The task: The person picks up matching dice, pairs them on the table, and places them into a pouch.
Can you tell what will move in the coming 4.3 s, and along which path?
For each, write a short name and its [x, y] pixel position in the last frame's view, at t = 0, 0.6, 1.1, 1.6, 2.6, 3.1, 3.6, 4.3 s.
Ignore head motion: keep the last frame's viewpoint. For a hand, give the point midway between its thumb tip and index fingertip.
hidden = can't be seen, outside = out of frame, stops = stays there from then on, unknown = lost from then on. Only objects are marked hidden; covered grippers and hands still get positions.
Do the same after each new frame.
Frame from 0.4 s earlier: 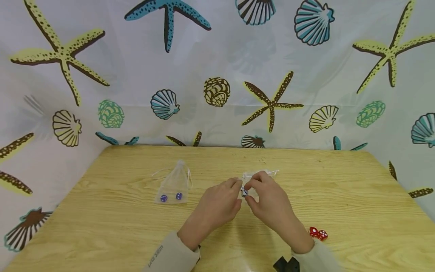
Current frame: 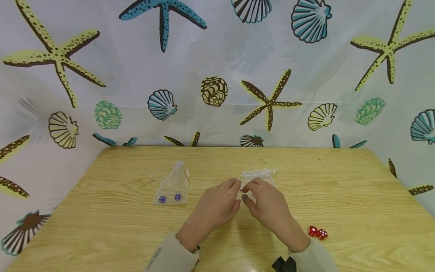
sheer white drawstring pouch: [241, 196] [245, 196] [244, 193] [243, 192] [240, 189] stops
left hand: [226, 186] [226, 185] [225, 184] [224, 183] [218, 180] [217, 179] [211, 176] [206, 181]
right hand: [230, 191] [234, 189] [236, 185] [240, 180] [242, 182] stops

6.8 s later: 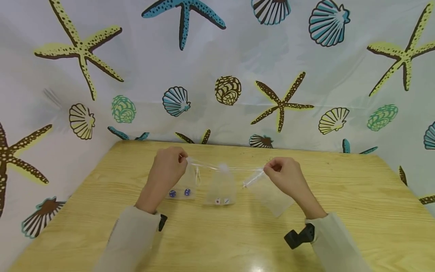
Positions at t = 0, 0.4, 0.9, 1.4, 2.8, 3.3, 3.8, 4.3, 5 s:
sheer white drawstring pouch: [221, 187] [221, 181] [221, 180] [223, 180] stops
left hand: [178, 156] [180, 155] [193, 170] [196, 177] [237, 176] [253, 191] [254, 200] [248, 197] [246, 195]
right hand: [250, 166] [242, 162] [232, 172] [234, 176] [284, 198] [297, 207] [300, 212] [299, 223] [305, 227]

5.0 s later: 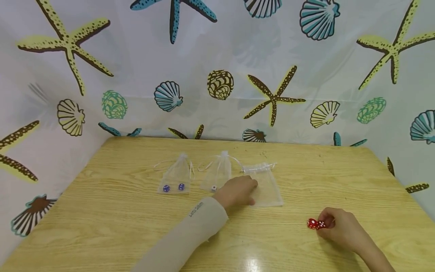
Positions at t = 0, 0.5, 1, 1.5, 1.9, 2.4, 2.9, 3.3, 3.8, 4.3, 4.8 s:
red die: [321, 224] [305, 221] [272, 226] [258, 233] stops
red die: [311, 223] [311, 223] [311, 223] [311, 223] [311, 223] [311, 223] [311, 223] [310, 222] [300, 222] [275, 223] [264, 227]
right hand: [296, 219] [282, 216] [255, 220] [241, 226] [243, 226] [266, 221] [285, 215] [289, 216] [281, 217] [259, 217] [248, 221]

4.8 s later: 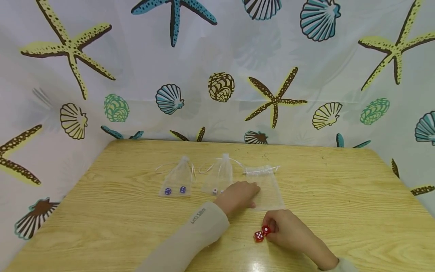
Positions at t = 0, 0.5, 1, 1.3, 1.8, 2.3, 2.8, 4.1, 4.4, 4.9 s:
sheer white drawstring pouch: [265, 189] [265, 189] [264, 191] [263, 193] [264, 191] [261, 179] [262, 171] [261, 181] [257, 181] [254, 183]
left hand: [241, 193] [242, 192] [236, 195] [235, 192] [234, 185] [234, 177] [237, 174] [227, 159] [230, 162] [231, 164]
right hand: [250, 224] [250, 223] [256, 216] [256, 208] [259, 188] [258, 173] [262, 165] [260, 162] [259, 162] [268, 156]

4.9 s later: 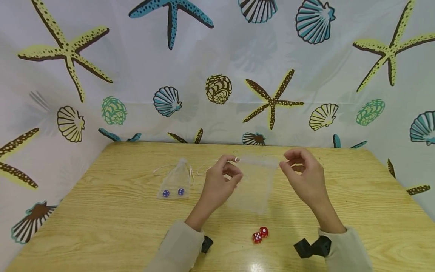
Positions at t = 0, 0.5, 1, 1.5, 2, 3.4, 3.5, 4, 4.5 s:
left hand: [229, 166] [231, 167] [231, 167] [233, 166] [244, 169] [237, 177] stops
right hand: [265, 157] [256, 164] [254, 171] [255, 170] [250, 174] [242, 180] [243, 181] [252, 201] [250, 221]

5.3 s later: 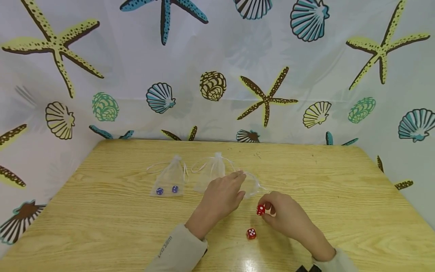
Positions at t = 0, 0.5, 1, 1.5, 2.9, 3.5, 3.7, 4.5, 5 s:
red die: [251, 233] [251, 233] [251, 233] [251, 233] [251, 233] [251, 233] [251, 235] [258, 217] [256, 188]
red die: [261, 210] [257, 193] [255, 190] hidden [244, 184] [244, 185] [244, 184] [246, 186] [245, 188]
right hand: [245, 205] [241, 188] [239, 186] [240, 186] [244, 204] [236, 222] [236, 226] [241, 211] [240, 185]

